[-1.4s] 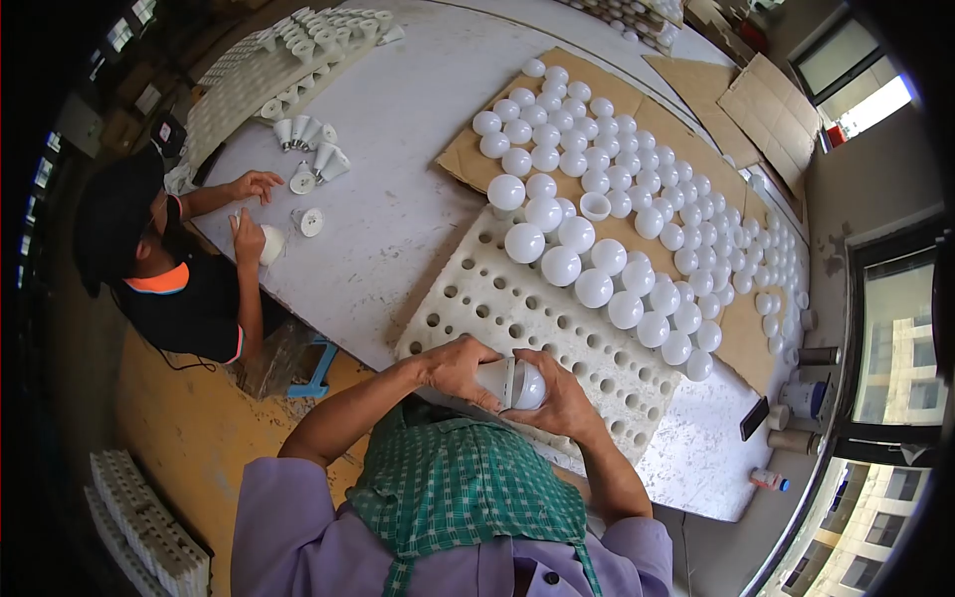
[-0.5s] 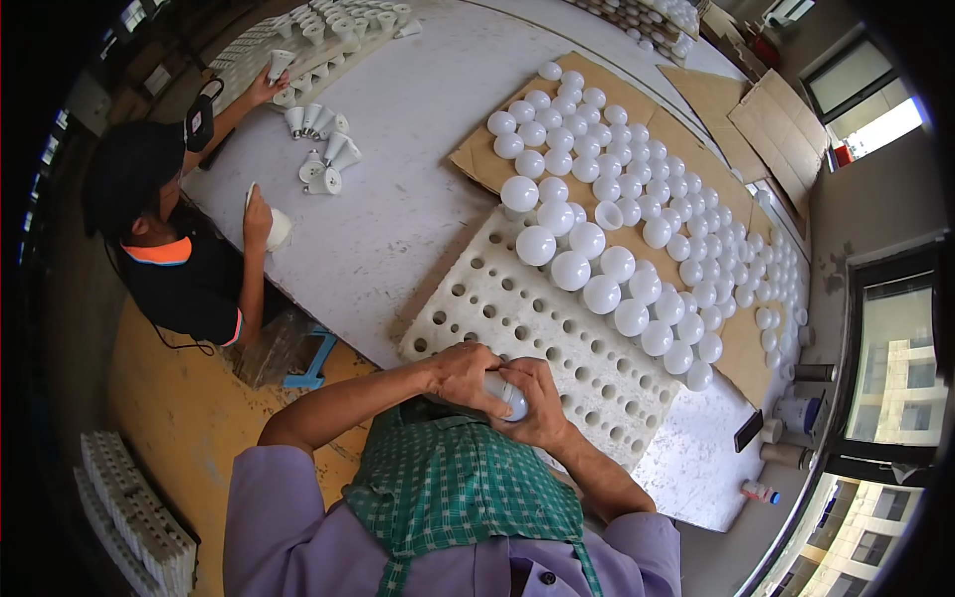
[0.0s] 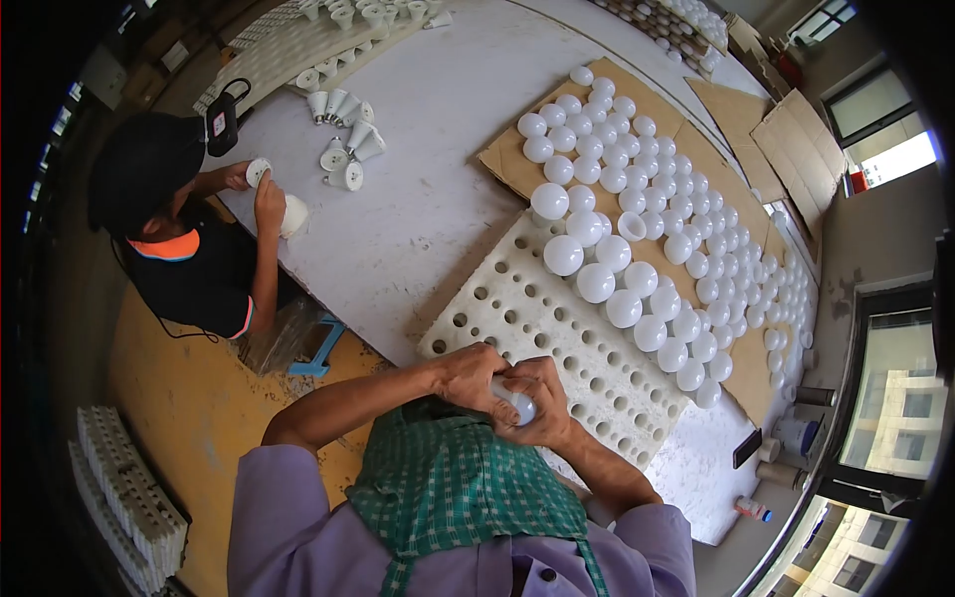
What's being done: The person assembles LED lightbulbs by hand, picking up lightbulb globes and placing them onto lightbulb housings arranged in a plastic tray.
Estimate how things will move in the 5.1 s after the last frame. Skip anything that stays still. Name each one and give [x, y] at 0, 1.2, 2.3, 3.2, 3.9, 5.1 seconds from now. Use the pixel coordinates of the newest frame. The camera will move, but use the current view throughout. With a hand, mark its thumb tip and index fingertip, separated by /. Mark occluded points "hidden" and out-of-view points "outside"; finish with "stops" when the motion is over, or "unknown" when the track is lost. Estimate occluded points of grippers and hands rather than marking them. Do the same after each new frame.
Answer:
white bulb globe: [521, 407] [527, 226] stops
white bulb globe: [631, 225] [630, 223] [586, 391] [530, 395] [521, 374] [500, 253]
white bulb housing: [348, 176] [371, 170] [606, 380] [548, 425] [479, 354] hidden
white bulb housing: hidden hidden [355, 181] [355, 181] [355, 181] [376, 185]
left hand: [508, 423]/[497, 389] [358, 207]/[357, 183] [514, 392]/[523, 363] [494, 416]/[497, 384] [500, 396]/[492, 376] [365, 205]/[363, 184]
right hand: [501, 405]/[510, 383] [621, 232]/[632, 207] [582, 414]/[601, 361] [508, 427]/[530, 361] [496, 385]/[515, 351] [585, 224]/[604, 212]

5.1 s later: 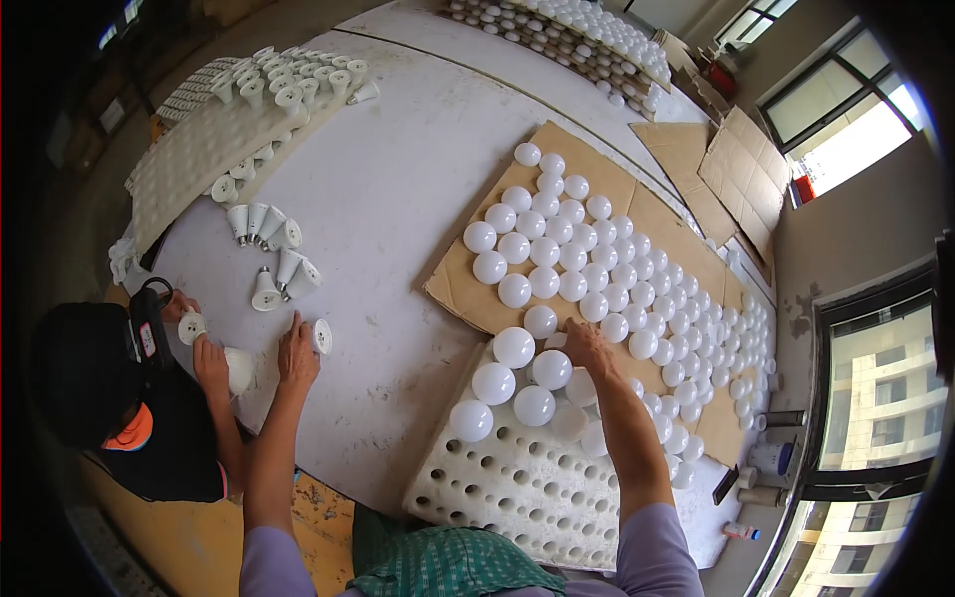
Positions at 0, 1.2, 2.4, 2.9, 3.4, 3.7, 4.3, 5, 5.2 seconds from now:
white bulb globe: [558, 343] [553, 542] [523, 566] [529, 451] [516, 442] stops
white bulb globe: [540, 321] [540, 321] [540, 321] [540, 321] [540, 321] [540, 321] [591, 410] [551, 535] [541, 541]
white bulb housing: [319, 336] [553, 593] outside [509, 499] hidden hidden hidden hidden hidden
white bulb housing: hidden [300, 311] [300, 311] [300, 311] [300, 311] [329, 332] [408, 442] [525, 549] [523, 554]
left hand: [312, 354]/[304, 330] [523, 574]/[520, 537] [504, 586]/[497, 553] [363, 421]/[347, 396] [288, 339]/[280, 305] [325, 353]/[315, 328] [419, 466]/[420, 437] [525, 574]/[518, 540] [519, 577]/[513, 547]
right hand: [550, 352]/[567, 330] [542, 572]/[556, 524] [504, 577]/[516, 564] [518, 470]/[526, 440] [566, 414]/[583, 387] [548, 336]/[559, 305] [584, 443]/[595, 386] [540, 571]/[554, 520] [532, 580]/[542, 527]

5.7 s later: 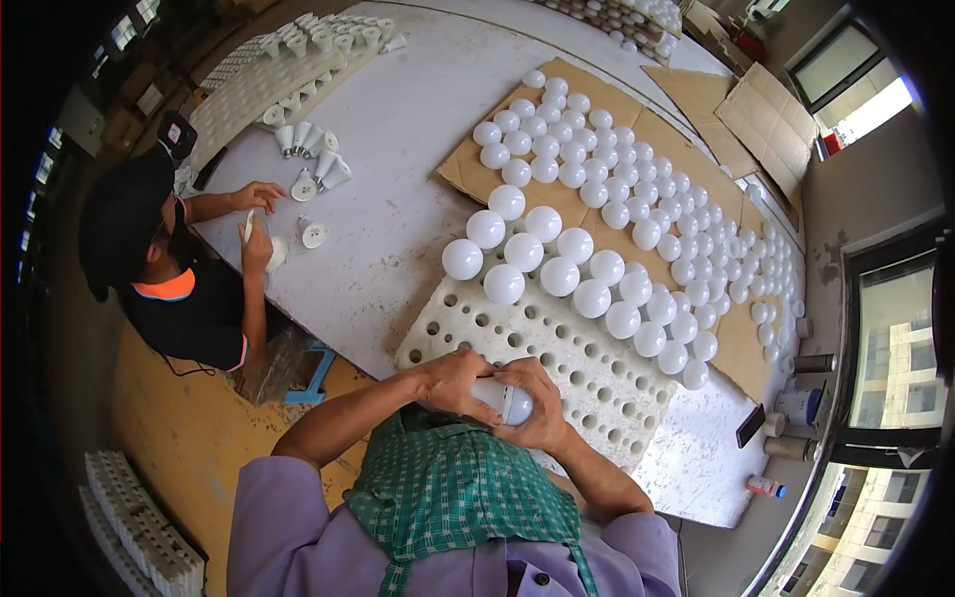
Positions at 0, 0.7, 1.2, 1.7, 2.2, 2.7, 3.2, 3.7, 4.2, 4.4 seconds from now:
white bulb globe: [516, 404] [549, 311] [540, 307] stops
white bulb globe: hidden hidden [636, 268] [645, 242] [594, 337] [554, 372] [535, 394] [518, 400] [515, 413] [514, 420]
white bulb housing: [491, 396] [529, 306] hidden hidden hidden hidden hidden hidden hidden hidden
white bulb housing: [310, 233] [310, 233] [310, 233] [310, 233] [383, 195] [477, 312] [511, 375] [504, 385] [506, 397] [505, 403]
left hand: [490, 423]/[490, 393] [407, 296]/[402, 282] [330, 229]/[319, 199] [345, 207]/[332, 179] [373, 249]/[373, 222] [463, 370]/[481, 353] [497, 417]/[501, 389] [497, 422]/[498, 391] [507, 420]/[498, 398] [507, 423]/[495, 399]
right hand: [491, 414]/[500, 372] [535, 328]/[549, 289] [628, 258]/[647, 250] [655, 236]/[650, 220] [588, 351]/[601, 307] [535, 401]/[550, 342] [517, 425]/[527, 360] [499, 423]/[506, 370] [505, 422]/[502, 384] [503, 428]/[501, 390]

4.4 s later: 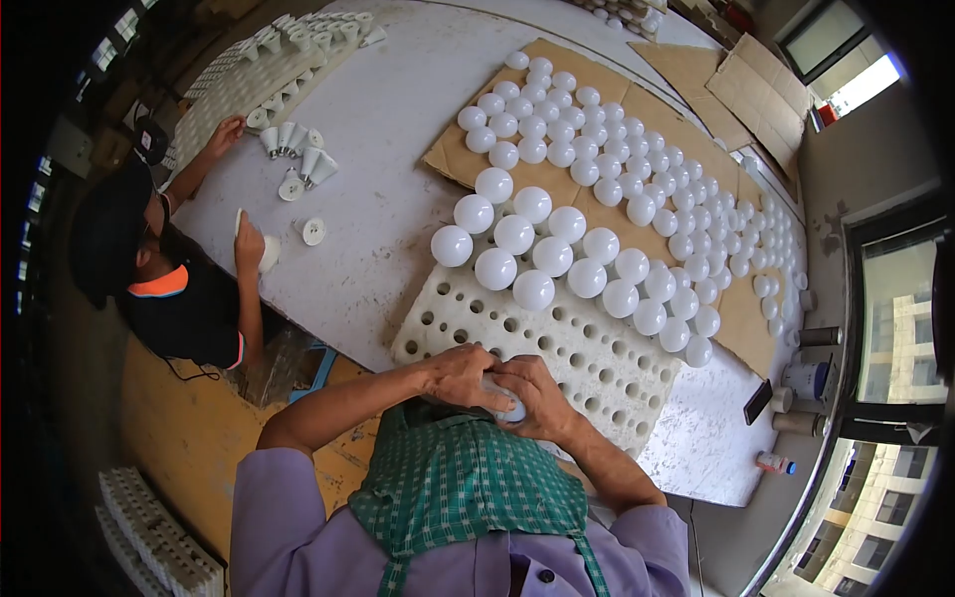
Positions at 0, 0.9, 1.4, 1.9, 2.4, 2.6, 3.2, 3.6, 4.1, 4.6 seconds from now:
white bulb globe: [512, 407] [558, 370] [571, 312] stops
white bulb globe: [664, 222] [664, 222] [664, 222] [631, 213] [654, 238] [641, 291] [557, 372] [537, 382] [533, 398] [587, 373]
white bulb housing: [491, 393] [522, 363] hidden hidden hidden hidden hidden hidden hidden hidden
white bulb housing: [310, 231] [310, 231] [310, 231] [310, 231] [358, 176] [368, 187] [521, 361] [516, 376] [516, 386] [564, 359]
left hand: [504, 412]/[492, 387] [494, 362]/[492, 348] [367, 260]/[363, 251] [306, 217]/[298, 191] [352, 237]/[339, 222] [366, 247]/[358, 231] [511, 401]/[515, 366] [508, 410]/[508, 375] [512, 420]/[510, 386] [491, 365]/[487, 332]
right hand: [501, 416]/[495, 378] [533, 384]/[554, 347] [599, 289]/[618, 259] [624, 224]/[632, 195] [648, 242]/[662, 218] [649, 304]/[649, 260] [536, 404]/[551, 338] [523, 415]/[529, 349] [511, 411]/[519, 370] [565, 383]/[592, 346]

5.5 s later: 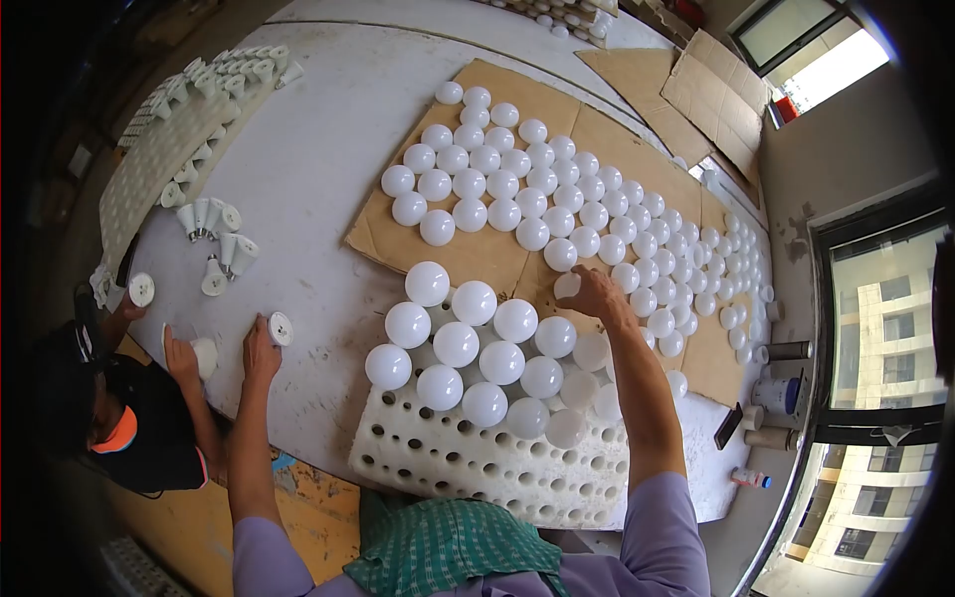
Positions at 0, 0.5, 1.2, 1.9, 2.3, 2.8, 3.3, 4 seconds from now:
white bulb globe: [569, 287] [611, 383] [532, 491] [513, 521] [525, 524] [604, 447] [600, 439] [600, 439]
white bulb globe: hidden hidden hidden hidden hidden hidden [675, 343] [622, 304]
white bulb housing: [279, 328] [355, 436] [522, 569] [503, 573] [525, 570] [615, 475] hidden hidden
left hand: [274, 345]/[263, 318] [360, 431]/[365, 393] [504, 541]/[502, 506] [494, 551]/[488, 511] [507, 553]/[500, 516] [494, 495]/[485, 465] [366, 424]/[361, 414] [310, 383]/[305, 377]
right hand: [562, 303]/[577, 269] [602, 421]/[620, 365] [520, 546]/[531, 492] [494, 543]/[502, 531] [506, 542]/[517, 528] [593, 464]/[620, 440] [671, 352]/[706, 323] [620, 328]/[626, 285]

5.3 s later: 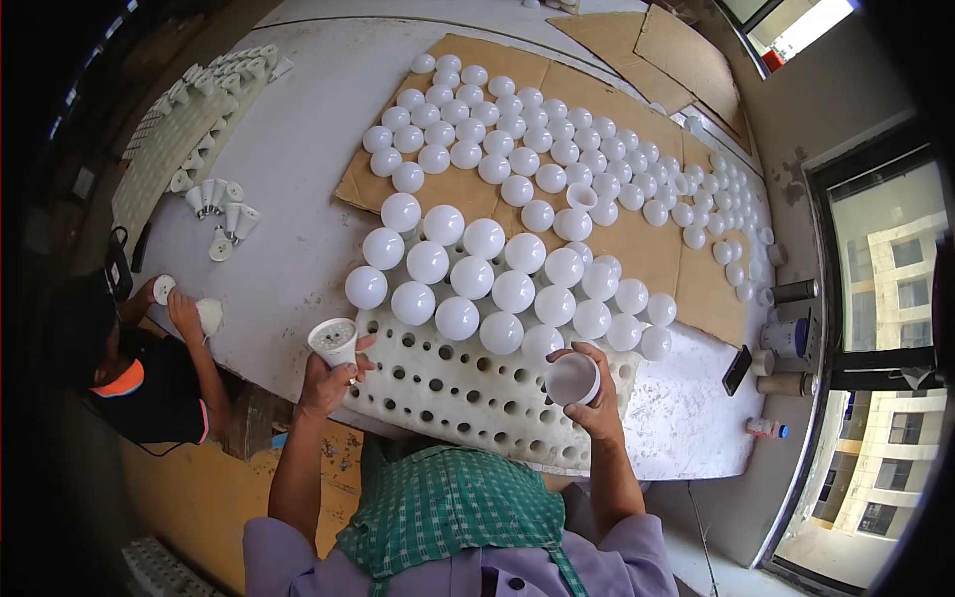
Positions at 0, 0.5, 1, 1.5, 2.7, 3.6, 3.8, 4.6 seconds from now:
white bulb globe: [571, 379] [521, 416] [500, 431] [501, 445] [615, 367] stops
white bulb globe: [582, 197] [582, 197] [582, 197] [582, 197] [582, 197] [545, 414] [526, 418] [523, 437]
white bulb housing: [334, 343] [472, 404] [472, 418] [479, 427] hidden hidden hidden hidden
white bulb housing: hidden hidden hidden [224, 306] [224, 306] [260, 303] [289, 308] [459, 436]
left hand: [351, 366]/[354, 333] [475, 455]/[476, 413] [470, 466]/[463, 430] [483, 473]/[473, 436] [359, 337]/[357, 323] [254, 297]/[250, 298] [277, 324]/[275, 309] [465, 469]/[470, 427]
right hand: [562, 410]/[573, 345] [506, 455]/[512, 391] [488, 468]/[483, 403] [479, 461]/[481, 429] [609, 228]/[603, 207] [547, 441]/[550, 396] [523, 438]/[525, 394] [508, 467]/[521, 402]

